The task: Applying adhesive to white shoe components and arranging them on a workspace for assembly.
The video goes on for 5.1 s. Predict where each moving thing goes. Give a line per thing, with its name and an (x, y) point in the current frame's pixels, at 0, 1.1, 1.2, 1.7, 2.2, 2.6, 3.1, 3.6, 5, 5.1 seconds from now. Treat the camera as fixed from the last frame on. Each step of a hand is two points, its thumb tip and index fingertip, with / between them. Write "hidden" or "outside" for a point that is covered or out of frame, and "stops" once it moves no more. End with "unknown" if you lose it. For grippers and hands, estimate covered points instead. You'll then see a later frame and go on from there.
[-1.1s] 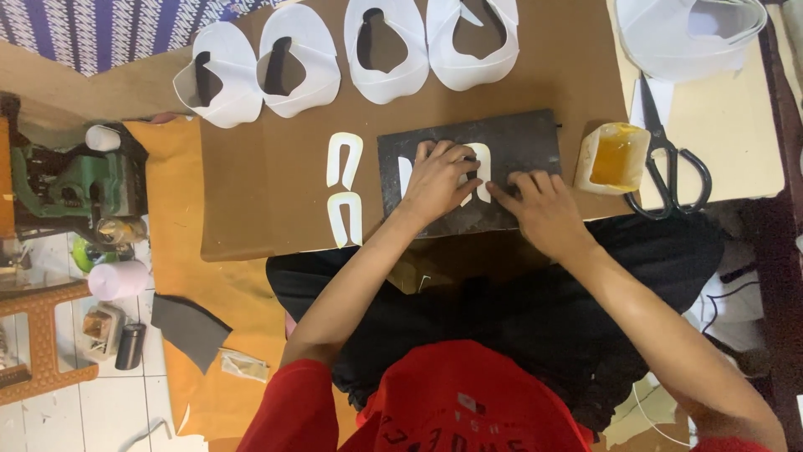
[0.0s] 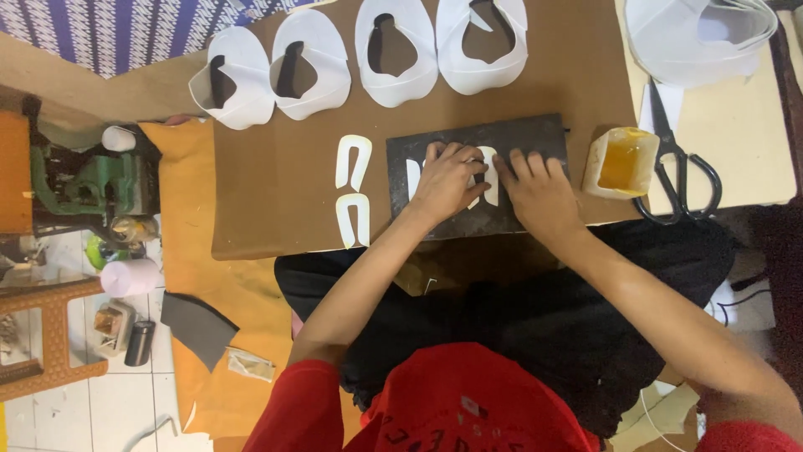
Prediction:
white U-shaped shoe piece: (484, 173) (484, 173) (484, 173) (481, 181) (324, 166) (314, 168) stops
white U-shaped shoe piece: (415, 181) (415, 181) (415, 181) (415, 181) (415, 181) (415, 181) (415, 181) (415, 181) (468, 159) (466, 169)
left hand: (482, 188)/(483, 173) (473, 162)/(469, 142) (474, 159)/(469, 141) (480, 175)/(482, 164) (316, 153)/(315, 141) (306, 143)/(311, 145) (316, 157)/(313, 155) (448, 219)/(435, 181) (462, 185)/(467, 170) (466, 202)/(468, 192)
right hand: (513, 177)/(500, 162) (523, 239)/(507, 212) (522, 242)/(512, 210) (522, 249)/(522, 220) (516, 247)/(518, 219) (512, 249)/(511, 225) (549, 241)/(559, 210) (608, 182)/(637, 167) (617, 202)/(643, 185) (619, 201)/(648, 173)

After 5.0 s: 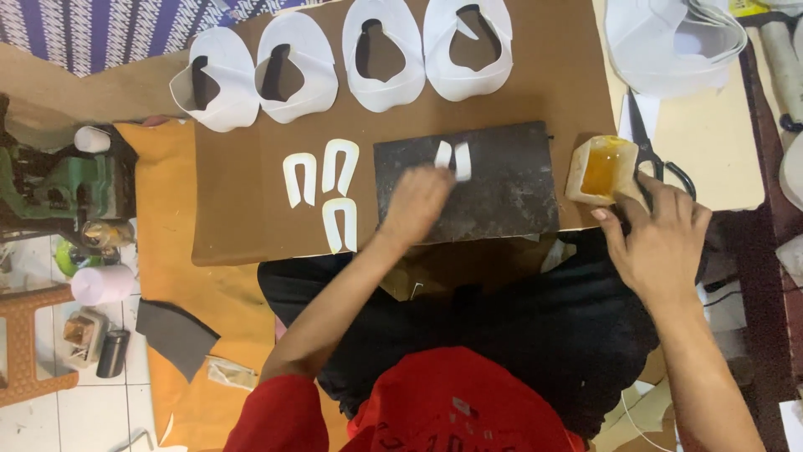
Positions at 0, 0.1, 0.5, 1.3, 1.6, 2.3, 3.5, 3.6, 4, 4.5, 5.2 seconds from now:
left hand: (447, 190)/(453, 175) (451, 206)/(454, 197) (453, 194)/(457, 156) (460, 190)/(465, 160) (462, 189)/(462, 163) (454, 184)/(455, 162) (449, 183)/(457, 161) (449, 187)/(457, 163) (447, 190)/(458, 164) (446, 191)/(458, 164) (441, 193)/(453, 166)
right hand: (598, 208)/(623, 191) (600, 207)/(628, 180) (600, 215)/(631, 189) (489, 173)/(474, 157) (484, 163)/(468, 151) (484, 176)/(467, 165) (472, 220)/(465, 207) (471, 221)/(462, 202) (466, 219)/(459, 199) (480, 182)/(469, 158) (562, 173)/(596, 165)

